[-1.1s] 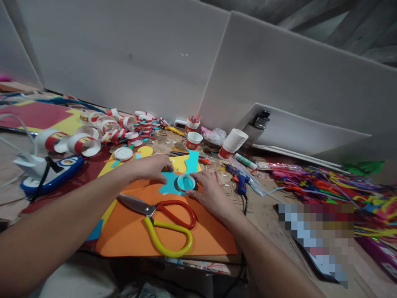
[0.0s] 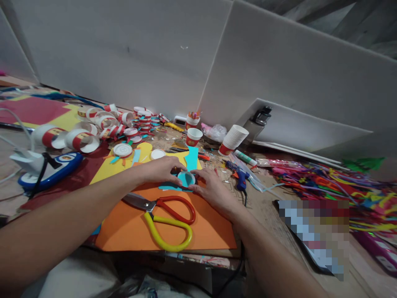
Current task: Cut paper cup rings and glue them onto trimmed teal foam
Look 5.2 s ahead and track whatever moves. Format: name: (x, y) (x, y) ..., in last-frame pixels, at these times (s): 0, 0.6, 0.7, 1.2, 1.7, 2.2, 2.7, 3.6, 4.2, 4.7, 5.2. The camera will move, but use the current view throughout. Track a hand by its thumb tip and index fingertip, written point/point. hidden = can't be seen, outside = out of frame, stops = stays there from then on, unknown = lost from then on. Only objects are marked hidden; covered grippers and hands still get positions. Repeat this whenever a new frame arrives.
blue hot glue gun: (239, 172) (239, 172) (239, 172) (239, 172) (239, 172) (239, 172) hidden hidden (236, 156) (231, 155) (223, 160)
right hand: (189, 186)/(188, 175) (191, 187)/(189, 175) (194, 182)/(193, 172) (197, 177)/(194, 173) (192, 184)/(190, 178) (202, 173)/(199, 170) unknown

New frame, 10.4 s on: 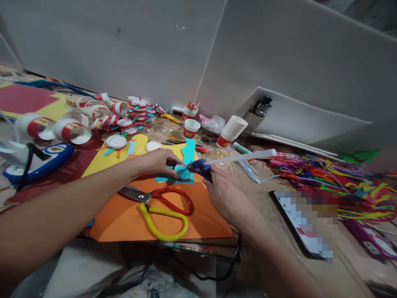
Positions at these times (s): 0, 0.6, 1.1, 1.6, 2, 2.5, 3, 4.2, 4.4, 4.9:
blue hot glue gun: (201, 167) (199, 165) (200, 167) (201, 166) (203, 166) (201, 167) (200, 167) (209, 163) (209, 163) (206, 164)
right hand: (205, 178)/(201, 172) (199, 175)/(198, 169) (198, 177)/(197, 171) (201, 175)/(199, 170) (205, 176)/(202, 171) (203, 176)/(199, 172) (203, 177)/(199, 174) (209, 173)/(207, 169) stops

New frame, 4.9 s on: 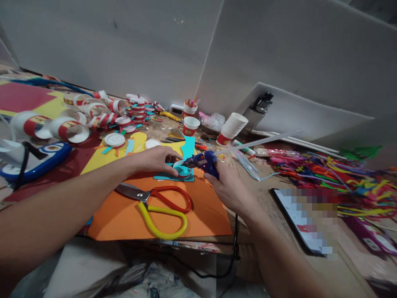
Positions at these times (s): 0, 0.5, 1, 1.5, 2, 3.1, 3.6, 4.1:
blue hot glue gun: (205, 161) (203, 162) (198, 164) (202, 164) (198, 166) (202, 164) (199, 163) (205, 162)
right hand: (207, 173)/(206, 170) (204, 173)/(203, 167) (198, 174)/(197, 169) (203, 174)/(201, 168) (200, 174)/(196, 172) (201, 175)/(200, 170) (198, 174)/(198, 172) (205, 174)/(205, 172)

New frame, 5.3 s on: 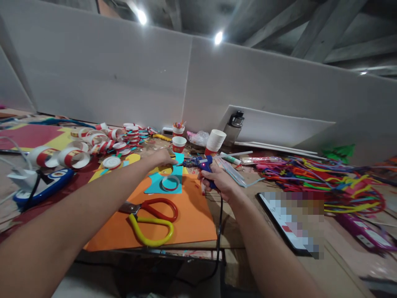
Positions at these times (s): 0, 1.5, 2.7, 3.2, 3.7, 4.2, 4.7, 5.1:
paper cup ring: (170, 184) (180, 176) (181, 177) (181, 179) stops
trimmed teal foam piece: (174, 175) (171, 175) (173, 178) (174, 179) (175, 184) stops
left hand: (178, 165)/(169, 163) (157, 165)/(160, 163) (168, 170)/(172, 167) (171, 174)/(174, 173) (180, 178)/(185, 163) (180, 183)/(186, 165) (183, 185)/(189, 166) (184, 185)/(189, 165)

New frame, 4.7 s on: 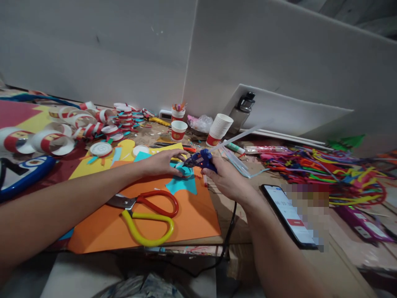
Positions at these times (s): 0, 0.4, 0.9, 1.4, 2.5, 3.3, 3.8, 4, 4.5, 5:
blue hot glue gun: (203, 159) (202, 160) (201, 160) (199, 162) (199, 161) (196, 161) stops
right hand: (205, 168)/(206, 170) (204, 168)/(203, 167) (202, 168)/(202, 168) (202, 169)/(201, 167) (201, 169)/(201, 164) (200, 169)/(198, 165) stops

